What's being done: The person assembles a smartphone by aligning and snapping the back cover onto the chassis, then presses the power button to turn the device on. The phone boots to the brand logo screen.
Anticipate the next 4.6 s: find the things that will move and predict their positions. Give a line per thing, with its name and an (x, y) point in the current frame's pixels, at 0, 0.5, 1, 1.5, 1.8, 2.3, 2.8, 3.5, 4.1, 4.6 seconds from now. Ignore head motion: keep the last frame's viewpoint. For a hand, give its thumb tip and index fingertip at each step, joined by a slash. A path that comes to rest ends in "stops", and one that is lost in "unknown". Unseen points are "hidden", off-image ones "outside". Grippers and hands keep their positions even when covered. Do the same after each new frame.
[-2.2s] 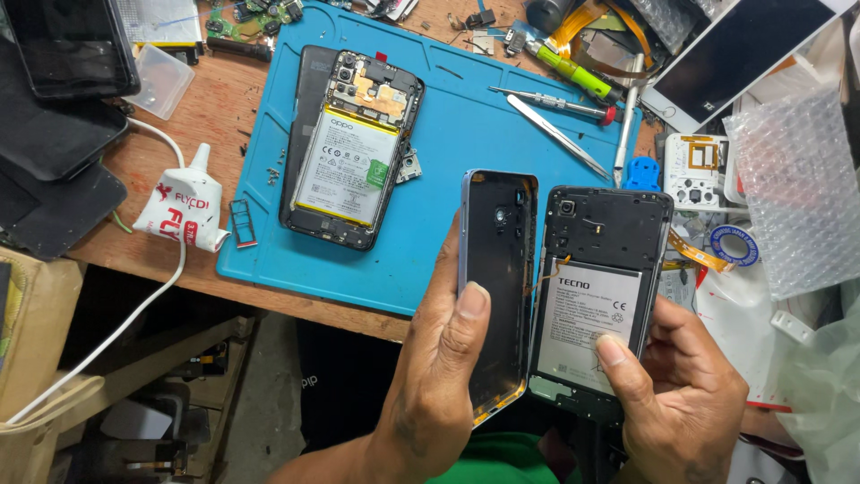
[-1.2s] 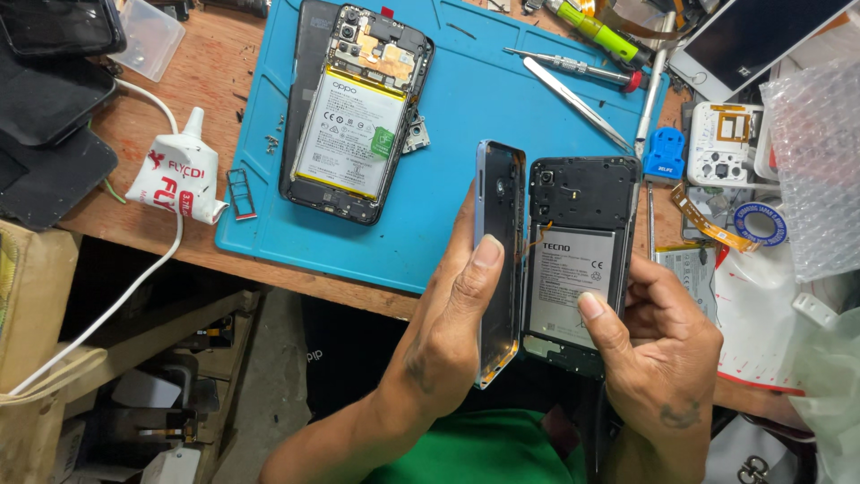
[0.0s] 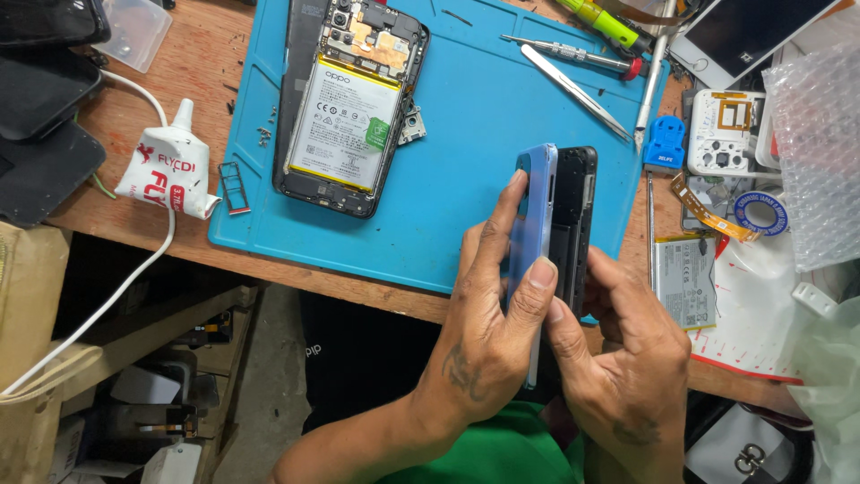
light blue phone back cover: (533, 249) (535, 247) (537, 245) (532, 240) (551, 270) (580, 280) (576, 244) (586, 226) (566, 214) (584, 166)
black Tecno phone chassis: (572, 242) (568, 239) (568, 233) (546, 244) (565, 272) (591, 286) (583, 255) (590, 235) (566, 227) (577, 211)
left hand: (540, 266)/(512, 178) (552, 271)/(517, 183) (553, 275)/(520, 180) (567, 296)/(519, 181) (565, 344)/(556, 221) (582, 355)/(580, 252) (529, 311)/(533, 250) (493, 294)/(519, 244) (484, 238)/(504, 210) (461, 181)/(500, 163)
right hand: (550, 300)/(579, 243) (555, 316)/(562, 255) (544, 326)/(555, 260) (548, 327)/(546, 267) (623, 242)/(634, 197) (664, 225)/(615, 218) (703, 197)/(656, 188) (703, 191)/(657, 190) (652, 208)/(648, 197) (692, 190)/(671, 176)

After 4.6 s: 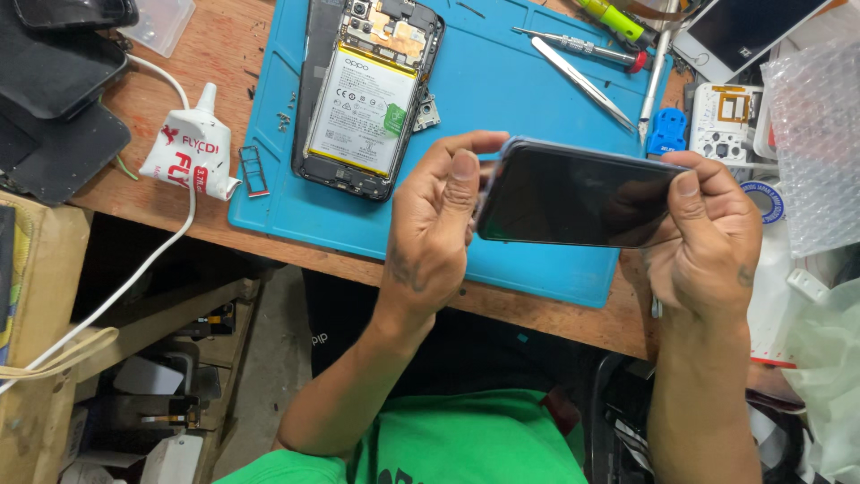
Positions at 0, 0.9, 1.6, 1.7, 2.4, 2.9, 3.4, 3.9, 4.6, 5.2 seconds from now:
light blue phone back cover: (585, 152) (663, 135) (604, 206) (601, 209) (572, 224) (570, 235) (559, 238) (555, 239) (511, 243) (555, 241)
black Tecno phone chassis: (578, 196) (630, 168) (604, 221) (600, 223) (571, 235) (572, 242) (559, 243) (555, 244) (511, 249) (555, 247)
left hand: (468, 163)/(503, 148) (477, 180)/(511, 172) (520, 234)/(530, 195) (510, 235)/(520, 199) (533, 251)/(527, 216) (545, 252)/(543, 232) (547, 254)/(543, 231) (549, 257)/(544, 234) (510, 258)/(505, 236) (518, 257)/(513, 231)
right hand: (687, 177)/(667, 165) (752, 189)/(737, 184) (701, 217)/(696, 206) (697, 218)/(689, 208) (635, 236)/(645, 223) (595, 248)/(614, 228) (570, 250)/(580, 228) (568, 249)/(577, 230) (518, 253)/(523, 232) (579, 252)/(592, 221)

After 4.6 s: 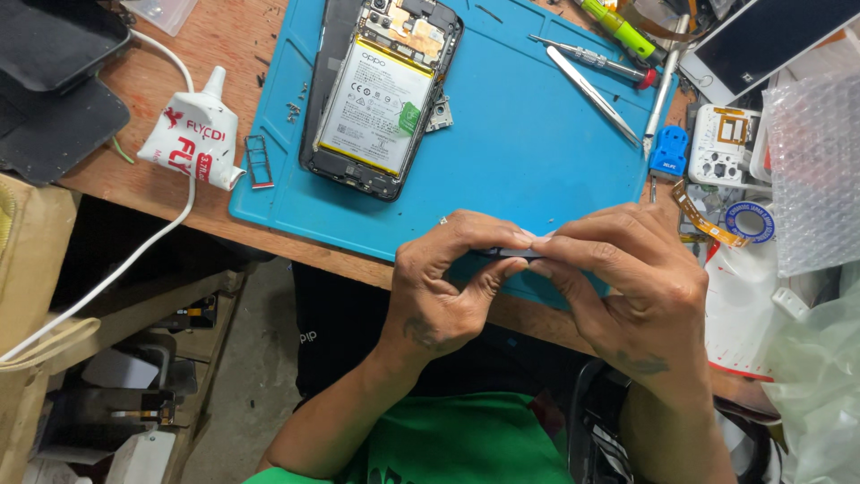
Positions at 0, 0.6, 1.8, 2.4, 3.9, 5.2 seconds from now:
light blue phone back cover: (527, 250) (570, 250) (586, 200) (686, 163) (582, 260) (579, 227)
black Tecno phone chassis: (527, 255) (570, 257) (586, 222) (628, 242) (581, 263) (583, 195)
left hand: (523, 265)/(522, 242) (533, 265)/(530, 238) (549, 226)/(534, 203) (628, 244)/(605, 240) (511, 259)/(520, 244) (489, 218)/(493, 193)
right hand: (533, 260)/(542, 240) (592, 262)/(608, 233) (685, 245)/(695, 218) (721, 218)/(717, 200) (601, 290)/(587, 246) (650, 243)/(646, 217)

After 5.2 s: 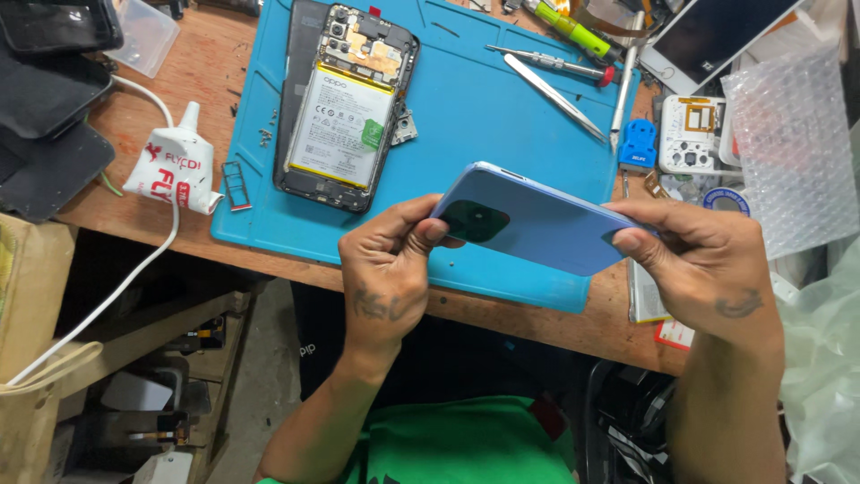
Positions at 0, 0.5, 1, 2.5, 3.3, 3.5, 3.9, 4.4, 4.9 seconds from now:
light blue phone back cover: (540, 222) (547, 234) (550, 251) (536, 250) (534, 254) (536, 247) (559, 205) (561, 228) (538, 239)
black Tecno phone chassis: (540, 191) (547, 225) (550, 244) (539, 238) (534, 242) (536, 239) (549, 248) (566, 261) (538, 247)
left hand: (447, 220)/(452, 196) (528, 260)/(509, 194) (526, 262)/(513, 240) (521, 264)/(508, 240) (523, 267)/(510, 245) (519, 259)/(507, 234) (491, 227)/(462, 149) (514, 271)/(525, 243) (512, 254)/(526, 226)
right hand: (614, 232)/(610, 208) (618, 246)/(620, 221) (595, 262)/(596, 235) (574, 250)/(584, 231) (553, 259)/(557, 239) (560, 257)/(570, 221) (598, 226)/(619, 177) (646, 210)/(584, 181) (559, 273)/(569, 231)

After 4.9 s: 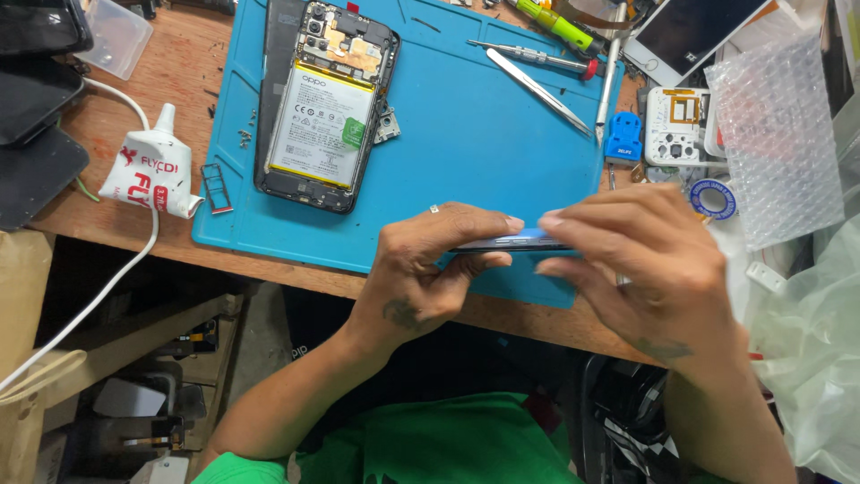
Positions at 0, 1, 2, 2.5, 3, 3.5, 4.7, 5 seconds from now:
light blue phone back cover: (527, 239) (504, 204) (460, 196) (520, 80) (524, 21) (606, 102) (576, 107) (567, 110)
black Tecno phone chassis: (527, 247) (508, 252) (479, 231) (509, 151) (597, 125) (664, 92) (656, 103) (649, 107)
left hand: (501, 255)/(514, 227) (479, 203)/(478, 186) (438, 269)/(460, 212) (462, 173)/(452, 144) (552, 118)/(557, 78) (578, 244)/(590, 199) (576, 244)/(583, 212) (573, 236)/(577, 207)
right hand: (547, 273)/(558, 231) (515, 307)/(527, 194) (607, 215)/(580, 173) (612, 204)/(599, 187) (560, 256)/(678, 89) (576, 247)/(711, 80) (582, 238)/(721, 107) (581, 234)/(722, 117)

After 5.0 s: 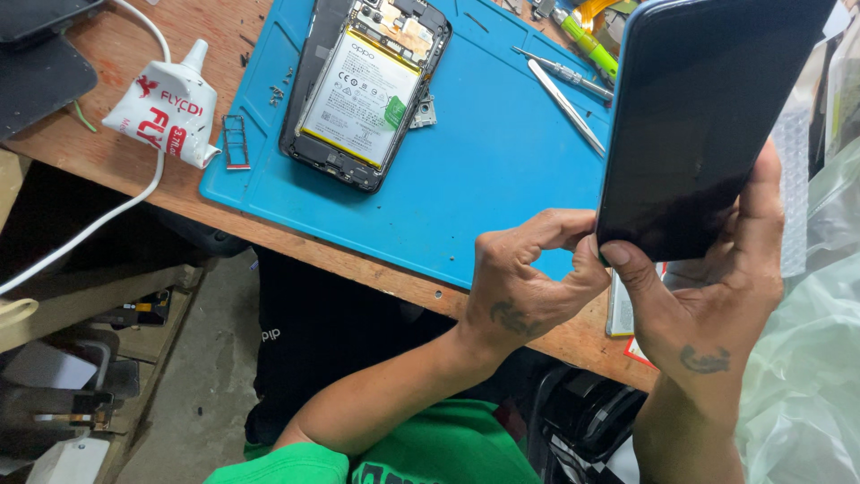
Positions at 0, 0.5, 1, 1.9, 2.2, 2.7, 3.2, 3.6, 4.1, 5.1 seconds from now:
light blue phone back cover: (611, 121) (654, 109) (632, 109) (632, 107) (587, 136) (574, 136) (615, 82) (601, 114) (596, 143) (561, 180)
black Tecno phone chassis: (692, 130) (719, 120) (696, 120) (694, 126) (650, 145) (646, 147) (630, 160) (614, 172) (609, 185) (559, 189)
left hand: (598, 242)/(604, 215) (613, 255)/(621, 212) (576, 241)/(588, 209) (601, 237)/(605, 202) (598, 208)/(613, 183) (590, 217)/(603, 197) (563, 156)/(583, 130) (546, 164)/(559, 133) (536, 190)/(555, 152) (540, 201)/(545, 174)
right hand: (606, 241)/(751, 150) (618, 230)/(749, 145) (591, 234)/(696, 142) (599, 240)/(704, 141) (582, 258)/(684, 140) (566, 240)/(693, 136) (573, 257)/(682, 145) (577, 252)/(670, 137) (571, 243)/(665, 149) (567, 188)/(585, 156)

